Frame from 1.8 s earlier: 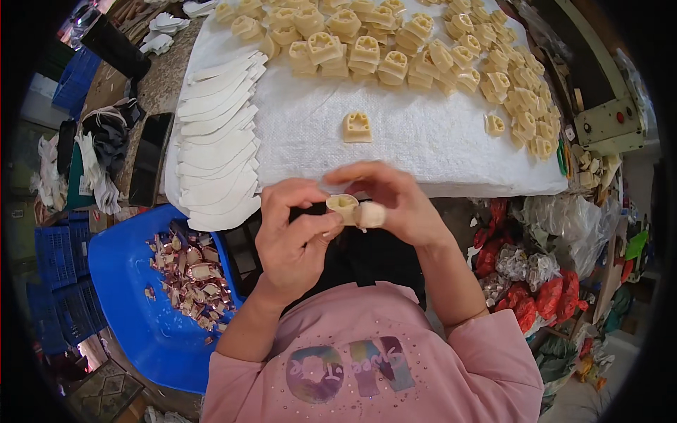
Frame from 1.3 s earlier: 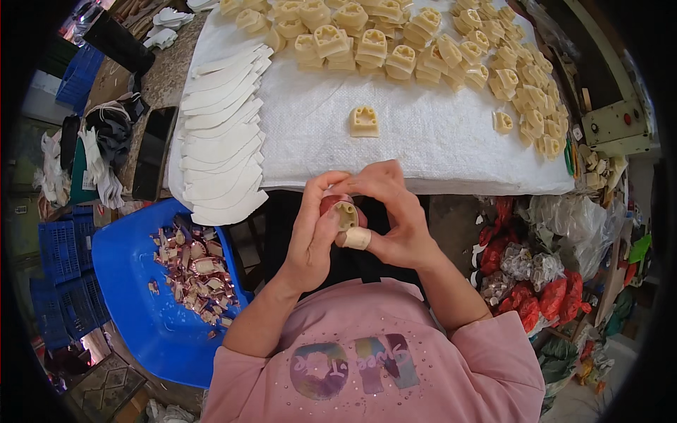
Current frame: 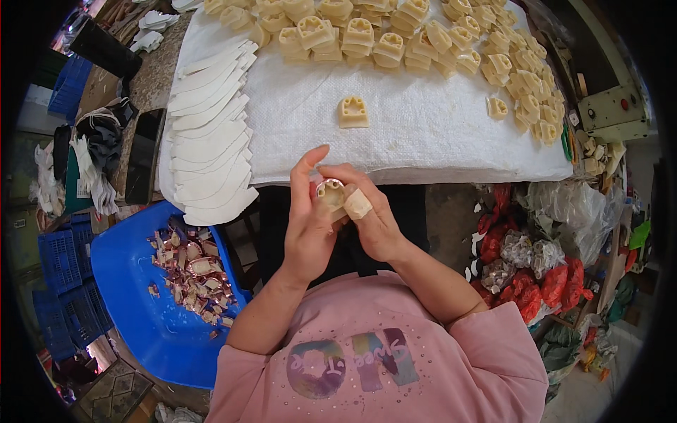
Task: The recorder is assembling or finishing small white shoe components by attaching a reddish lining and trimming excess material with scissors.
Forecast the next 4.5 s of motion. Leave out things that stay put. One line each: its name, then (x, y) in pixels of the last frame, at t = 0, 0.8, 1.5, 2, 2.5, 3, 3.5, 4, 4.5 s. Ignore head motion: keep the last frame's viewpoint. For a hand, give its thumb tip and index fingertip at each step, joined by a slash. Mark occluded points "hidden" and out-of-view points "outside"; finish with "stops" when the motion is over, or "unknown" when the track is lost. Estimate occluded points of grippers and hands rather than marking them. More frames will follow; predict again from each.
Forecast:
beige shoe heel with metallic pink wrap: (331, 197) (332, 202) (332, 199) (338, 209) (341, 202) (298, 199) (222, 210) (173, 217) (173, 217)
curved white-backed heel cover strip: (220, 213) (220, 213) (220, 213) (220, 213) (220, 213) (220, 213) (220, 213) (195, 217) (170, 216)
left hand: (320, 195)/(322, 149) (334, 209)/(318, 160) (339, 211)/(322, 175) (347, 216)/(329, 191) (353, 206)/(327, 192) (302, 207)/(273, 191) (176, 251)/(155, 249) (245, 181)/(236, 164) (250, 190)/(235, 168)
right hand: (348, 200)/(322, 174) (337, 192)/(321, 185) (351, 170)/(343, 176) (356, 182)/(345, 189) (364, 176)/(338, 175) (322, 174)/(308, 160) (271, 177)/(257, 162) (259, 130)/(251, 124) (217, 175)/(216, 164)

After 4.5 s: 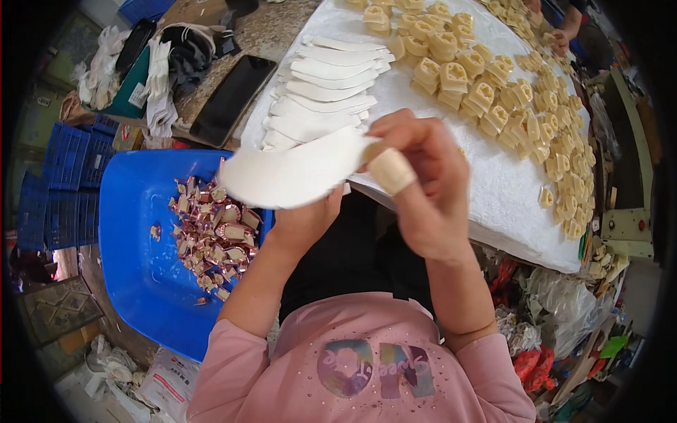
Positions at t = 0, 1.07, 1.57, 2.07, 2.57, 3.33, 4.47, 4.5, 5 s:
beige plastic shoe heel: hidden (474, 172) (434, 224) (435, 213) (411, 213) (418, 224) (431, 242) (431, 243) (427, 227)
curved white-backed heel cover strip: (296, 174) (399, 185) (398, 197) (407, 200) (397, 206) (410, 214) (447, 228) (447, 231) (430, 225)
left hand: (339, 184)/(339, 157) (384, 184)/(400, 172) (391, 204)/(412, 197) (408, 206)/(426, 192) (393, 208)/(397, 205) (401, 221)/(406, 207) (418, 249)/(422, 250) (417, 250)/(421, 250) (409, 232)/(414, 232)
right hand: (369, 163)/(371, 152) (470, 185)/(482, 158) (430, 220)/(453, 216) (432, 212)/(451, 206) (428, 231)/(423, 228) (421, 232)/(423, 223) (457, 233)/(444, 223) (458, 236)/(445, 225) (439, 240)/(427, 223)

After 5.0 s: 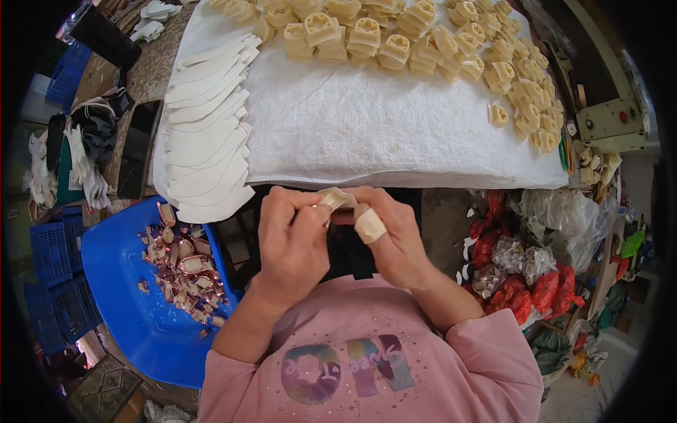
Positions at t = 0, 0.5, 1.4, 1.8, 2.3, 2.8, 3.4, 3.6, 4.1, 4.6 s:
beige plastic shoe heel: (335, 202) (336, 218) (352, 212) (344, 200) (336, 215) (352, 235) (336, 217) (331, 210) (321, 202) (323, 204)
curved white-backed heel cover strip: (343, 198) (343, 199) (345, 201) (352, 207) (336, 203) (334, 204) (331, 206) (328, 195) (317, 188) (311, 197)
left hand: (323, 213)/(323, 212) (341, 228)/(334, 231) (345, 207)/(337, 201) (346, 216)/(338, 212) (329, 207)/(335, 167) (338, 232)/(335, 170) (318, 203)/(321, 170) (319, 207)/(318, 161) (309, 203)/(307, 160) (290, 206)/(312, 158)
right hand: (358, 211)/(342, 195) (338, 217)/(333, 198) (352, 195)/(352, 194) (365, 191)/(354, 173) (336, 231)/(331, 193) (335, 209)/(336, 216) (341, 216)/(317, 192) (347, 204)/(318, 182) (342, 203)/(311, 178) (334, 199)/(312, 178)

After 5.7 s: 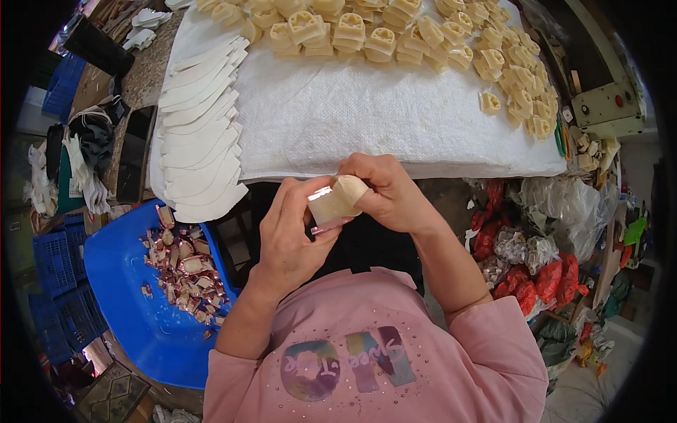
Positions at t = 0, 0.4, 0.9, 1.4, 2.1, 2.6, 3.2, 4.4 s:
beige plastic shoe heel: (332, 205) (341, 211) (327, 208) (355, 181) (348, 150) (219, 202) (132, 211) (143, 211)
curved white-backed heel cover strip: (329, 224) (352, 224) (325, 182) (350, 197) (341, 179) (234, 192) hidden hidden
curved white-backed heel cover strip: (212, 209) (212, 209) (212, 209) (212, 209) (212, 209) (212, 209) (212, 209) (241, 141)
left hand: (339, 216)/(332, 181) (357, 210)/(332, 192) (347, 200)/(317, 191) (341, 192)/(337, 158) (339, 173)/(323, 132) (243, 213)/(216, 189) (173, 228)/(153, 215) (269, 185)/(235, 147)
right hand: (342, 187)/(342, 189) (348, 181)/(337, 190) (338, 187)/(321, 178) (367, 163)/(334, 160) (347, 152)/(325, 150) (292, 181)/(277, 167) (255, 134)/(252, 125) (298, 117)/(298, 115)

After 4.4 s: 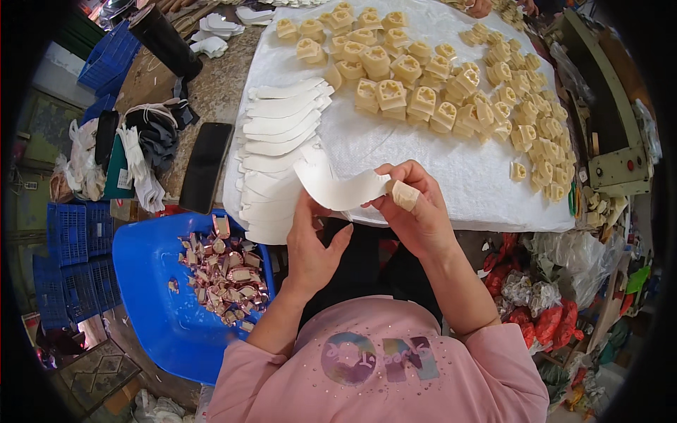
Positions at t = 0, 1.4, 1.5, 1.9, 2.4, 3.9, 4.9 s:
curved white-backed heel cover strip: (336, 190) (385, 197) (371, 192) (379, 198) (378, 193) (386, 167) (397, 164)
beige plastic shoe heel: hidden hidden hidden (477, 109) (479, 109) (430, 142) (437, 147)
stack of beige plastic shoe heels: hidden hidden hidden (463, 122) (466, 119) (417, 149) (429, 147)
left hand: (343, 224)/(320, 188) (360, 189)/(372, 178) (350, 188)/(365, 175) (361, 191)/(376, 184) (363, 184)/(377, 183) (377, 168)/(383, 147) (393, 165)/(396, 145)
right hand: (396, 190)/(392, 185) (439, 198)/(434, 193) (450, 178)/(449, 169) (463, 144)/(485, 111) (456, 139)/(472, 106) (425, 161)/(433, 134) (419, 162)/(430, 135)

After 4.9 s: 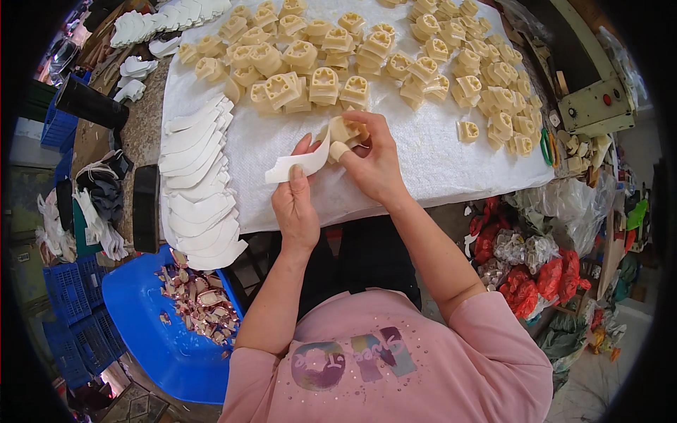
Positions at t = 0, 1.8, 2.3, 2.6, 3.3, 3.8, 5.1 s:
curved white-backed heel cover strip: (300, 164) (296, 210) (282, 228) (278, 231) (281, 225) (301, 228) (305, 204)
beige plastic shoe heel: (352, 129) (407, 179) (320, 243) (314, 246) (312, 228) (314, 223) (286, 232)
stack of beige plastic shoe heels: (337, 133) (326, 150) stops
left hand: (297, 166)/(304, 141) (273, 210)/(299, 193) (273, 231)/(306, 212) (278, 237)/(309, 212) (283, 237)/(291, 210) (299, 235)/(300, 219) (298, 242)/(289, 243)
right hand: (336, 151)/(342, 118) (409, 184)/(410, 167) (335, 236)/(335, 230) (324, 236)/(325, 234) (325, 227)/(325, 218) (341, 231)/(332, 227) (330, 262)/(329, 238)

